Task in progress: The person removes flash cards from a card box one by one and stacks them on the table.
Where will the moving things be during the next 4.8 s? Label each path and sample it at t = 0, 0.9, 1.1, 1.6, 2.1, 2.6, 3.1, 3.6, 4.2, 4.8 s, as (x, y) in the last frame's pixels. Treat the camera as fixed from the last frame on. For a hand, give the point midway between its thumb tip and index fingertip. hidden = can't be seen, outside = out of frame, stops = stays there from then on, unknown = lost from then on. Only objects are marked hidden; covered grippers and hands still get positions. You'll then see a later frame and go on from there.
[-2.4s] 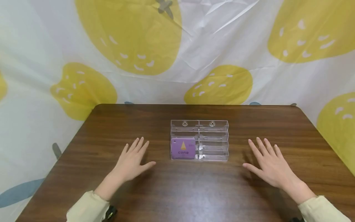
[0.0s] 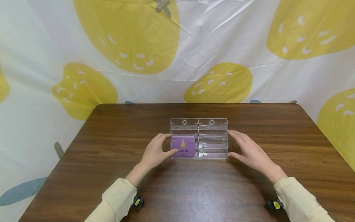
purple cone flash card: (183, 147) (183, 147) (183, 147) (183, 147) (183, 147) (183, 147) (183, 147) (182, 144) (181, 140) (179, 138)
left hand: (177, 141) (177, 138) (177, 138) (177, 138) (177, 139) (176, 139) (174, 138) (174, 136) (172, 131) (170, 130)

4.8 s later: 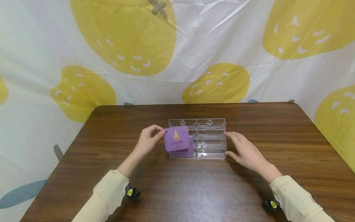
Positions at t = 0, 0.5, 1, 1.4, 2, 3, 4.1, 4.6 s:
purple cone flash card: (177, 139) (172, 149) (166, 158) (166, 164) (167, 171) (166, 180) stops
left hand: (168, 131) (163, 140) (158, 149) (158, 153) (160, 160) (159, 166) stops

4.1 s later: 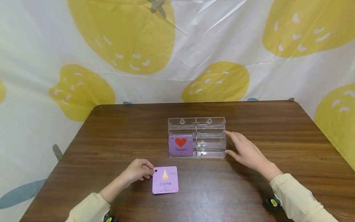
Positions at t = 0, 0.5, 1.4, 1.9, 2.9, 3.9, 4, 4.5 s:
left hand: (158, 168) (158, 167) (157, 163) (164, 156) (172, 140) (175, 138) stops

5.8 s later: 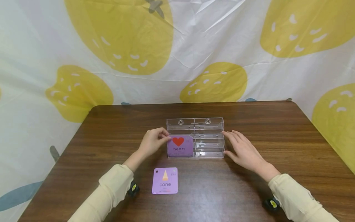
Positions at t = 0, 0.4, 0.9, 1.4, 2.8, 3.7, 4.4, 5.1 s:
purple heart flash card: (179, 146) (179, 144) (179, 144) (178, 140) (172, 143) (165, 159) (166, 175) (164, 179)
left hand: (172, 136) (172, 135) (172, 133) (171, 131) (164, 133) (157, 147) (160, 160) (159, 164)

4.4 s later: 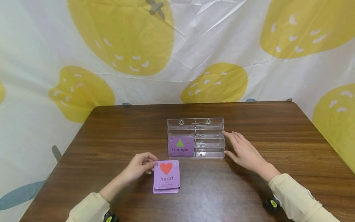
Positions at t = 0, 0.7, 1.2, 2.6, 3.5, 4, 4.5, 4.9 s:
left hand: (160, 160) (160, 164) (160, 163) (159, 163) (159, 151) (165, 140) (169, 137) (173, 137)

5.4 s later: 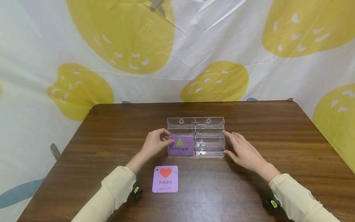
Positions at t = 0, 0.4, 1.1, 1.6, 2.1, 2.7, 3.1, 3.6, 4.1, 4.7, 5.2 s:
purple triangle flash card: (181, 146) (181, 146) (181, 146) (181, 146) (180, 145) (180, 143) (179, 141) (177, 138) (175, 140) (171, 150) (167, 166)
left hand: (174, 137) (174, 138) (173, 138) (172, 137) (172, 136) (172, 134) (170, 133) (168, 130) (164, 132) (161, 142) (159, 155)

